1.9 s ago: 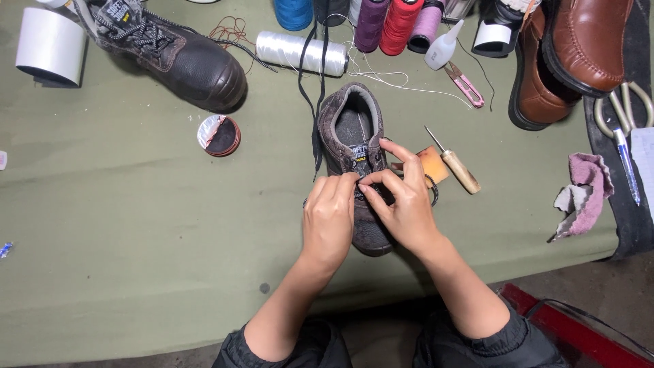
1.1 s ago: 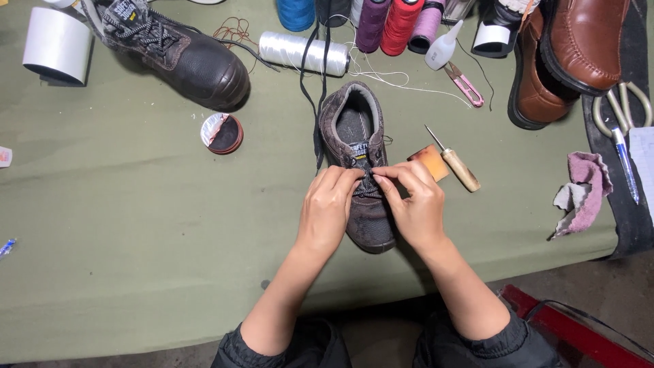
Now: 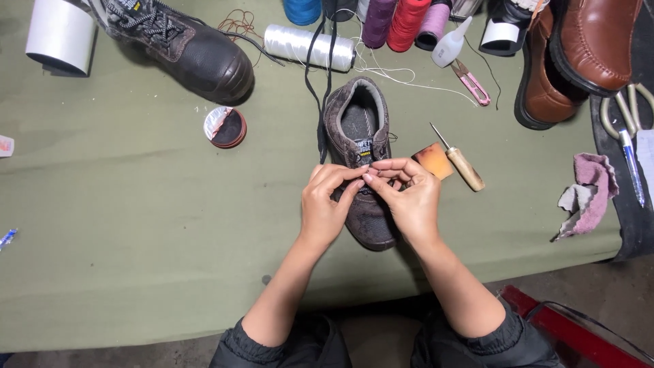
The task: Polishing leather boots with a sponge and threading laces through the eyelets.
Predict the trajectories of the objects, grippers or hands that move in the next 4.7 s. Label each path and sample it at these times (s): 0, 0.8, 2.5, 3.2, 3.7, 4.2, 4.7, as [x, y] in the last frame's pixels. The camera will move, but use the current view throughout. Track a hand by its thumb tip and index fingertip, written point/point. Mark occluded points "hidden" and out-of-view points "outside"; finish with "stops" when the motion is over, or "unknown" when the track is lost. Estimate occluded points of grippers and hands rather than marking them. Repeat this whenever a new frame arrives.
left hand: [362, 180]/[365, 169] [379, 170]/[371, 173] [133, 212]/[133, 210] [337, 169]/[344, 161] [347, 167]/[352, 164] [353, 162]/[356, 166] [347, 160]/[350, 164]
right hand: [365, 178]/[375, 165] [360, 175]/[373, 165] outside [386, 158]/[391, 154] [390, 153]/[384, 155] [385, 157]/[390, 154] [382, 156]/[384, 157]

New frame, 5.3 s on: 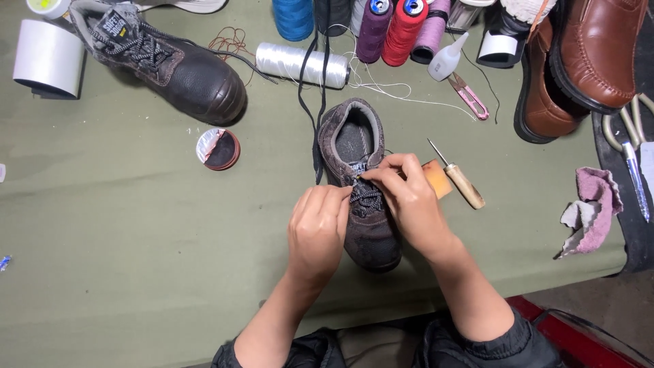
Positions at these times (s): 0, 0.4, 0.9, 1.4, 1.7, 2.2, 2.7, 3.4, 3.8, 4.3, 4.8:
black and grey speckled shoelace: [366, 194] [365, 199] [362, 200] [356, 205] [353, 206] [346, 203] [352, 203] [368, 209] [368, 231] [376, 302] [371, 274]
left hand: [344, 191]/[349, 192] [343, 196]/[349, 196] [341, 201]/[347, 201] [337, 192]/[343, 193] [337, 192]/[343, 192] [340, 191]/[345, 192] [347, 190]/[345, 177] [354, 183]/[357, 182] [414, 242]/[417, 245] [420, 297]/[422, 297] [179, 252]/[168, 252]
right hand: [376, 177]/[365, 174] [387, 181]/[372, 176] [375, 177]/[374, 171] [369, 174]/[375, 174] [365, 179]/[369, 176] [365, 196]/[357, 183] [367, 196]/[356, 189] [407, 193]/[401, 187] [422, 209]/[432, 202] [396, 270]/[400, 258] [613, 233]/[608, 234]

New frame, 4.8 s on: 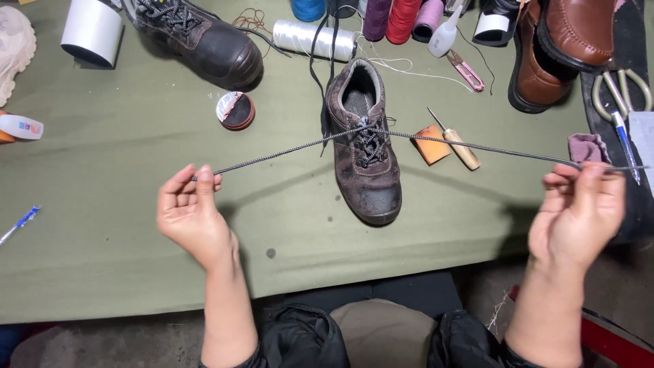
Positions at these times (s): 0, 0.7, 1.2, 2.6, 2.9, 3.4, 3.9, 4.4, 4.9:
worn brown work shoe: [365, 141] [365, 141] [367, 140] [395, 128] [395, 125] [416, 115] [427, 109] stops
orange sponge: [431, 144] [431, 144] [431, 144] [447, 150] [442, 148] [475, 146] [483, 153] [472, 152] [469, 152]
round shoe polish tin: [236, 110] [236, 110] [236, 110] [236, 110] [236, 110] [236, 110] [236, 110] [233, 113] [196, 127]
black and grey speckled shoelace: [369, 135] [396, 55] stops
wooden-handled awl: [460, 147] [460, 147] [460, 147] [468, 129] stops
left hand: [203, 171]/[193, 171] [356, 149]/[343, 131] [363, 144]/[334, 116] [397, 184]/[360, 154] [410, 192]/[363, 139] [422, 180]/[382, 126] [329, 137]/[314, 118] [255, 121]/[193, 91] [220, 123]/[145, 102]
right hand: [594, 166]/[590, 170] [392, 154]/[397, 129] [381, 136]/[390, 105] [451, 168]/[463, 145] [434, 167]/[442, 137] [468, 151]/[488, 132] [474, 161]/[493, 143] [463, 160]/[482, 140] [459, 160]/[476, 139]

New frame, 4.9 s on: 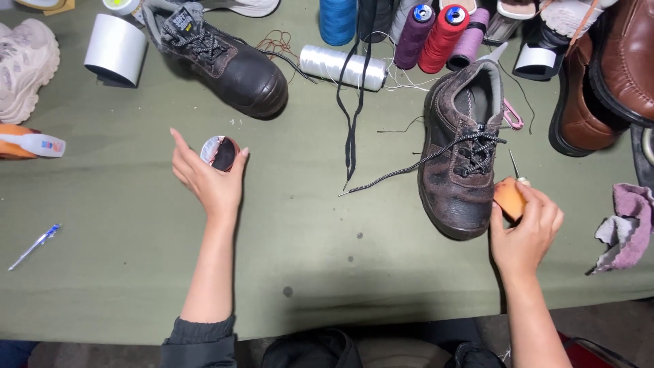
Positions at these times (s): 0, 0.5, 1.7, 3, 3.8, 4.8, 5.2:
black leather work boot: [219, 59] [221, 57] [320, 158] [401, 173] [401, 162] stops
orange sponge: [510, 198] [510, 199] [396, 191] [465, 253] [463, 247] [377, 228] [385, 226]
round shoe polish tin: [221, 154] [222, 156] [222, 156] [222, 156] [222, 156] [354, 208] [358, 209]
left hand: [246, 151]/[172, 133] [268, 101]/[282, 109] [312, 233]/[312, 205] [401, 230]/[392, 220] [236, 180]/[182, 155] [363, 222]/[328, 197] [370, 223]/[330, 195]
right hand: [497, 205]/[518, 185] [498, 206]/[519, 185] [403, 179]/[393, 177] [462, 254]/[451, 230] [458, 253]/[452, 224] [363, 233]/[364, 220] [372, 232]/[372, 223]

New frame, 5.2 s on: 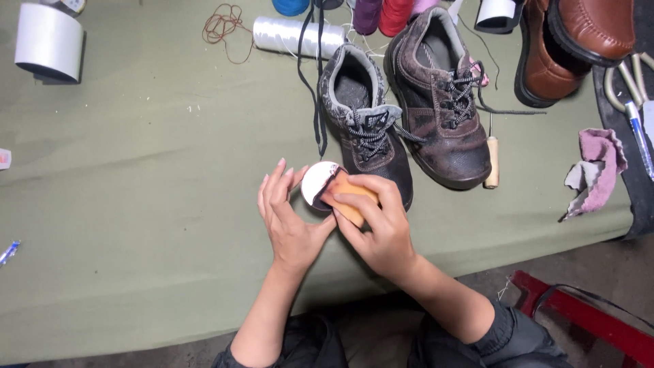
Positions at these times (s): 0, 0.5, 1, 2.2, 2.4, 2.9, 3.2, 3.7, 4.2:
orange sponge: [349, 198] [419, 185] [399, 195] [392, 210] [386, 188] [401, 191] [404, 169] [408, 185] [406, 198]
round shoe polish tin: [324, 185] [252, 123] [244, 123] stops
left hand: [338, 199]/[291, 174] [273, 144]/[222, 110] [384, 216]/[349, 157] [381, 227]/[341, 154] [384, 228]/[341, 155] [387, 230]/[338, 155] stops
right hand: [340, 207]/[337, 198] [412, 188]/[417, 179] [390, 204]/[394, 193] [380, 214]/[388, 203] [371, 186]/[379, 178] [386, 184]/[397, 179] [391, 162]/[400, 157] [396, 177]/[402, 172] [396, 193]/[400, 181]

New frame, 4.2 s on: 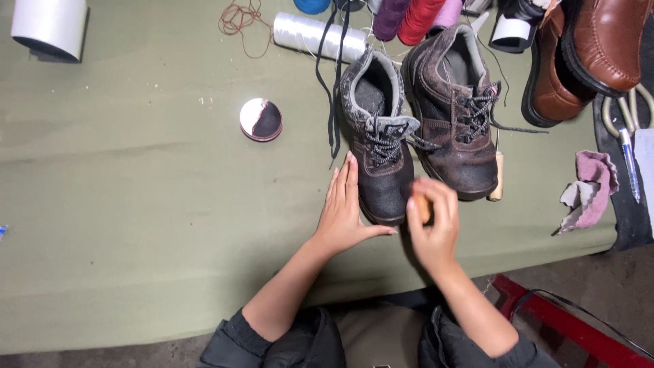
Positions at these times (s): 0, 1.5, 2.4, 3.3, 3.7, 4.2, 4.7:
black leather work boot: [378, 137] [381, 143] [370, 143] [366, 144] [363, 146] stops
orange sponge: [421, 205] [419, 201] [370, 257] [404, 170] [393, 142] [385, 108] [383, 123]
left hand: [396, 237]/[354, 158] [390, 127]/[371, 122] [352, 125]/[372, 108] [362, 145]/[346, 127] [354, 144]/[336, 128] stops
right hand: [411, 200]/[416, 188] [411, 203]/[409, 185] [369, 270]/[343, 254] [400, 183]/[392, 160] [393, 155]/[384, 133] [383, 120]/[377, 98] [379, 132]/[372, 110]

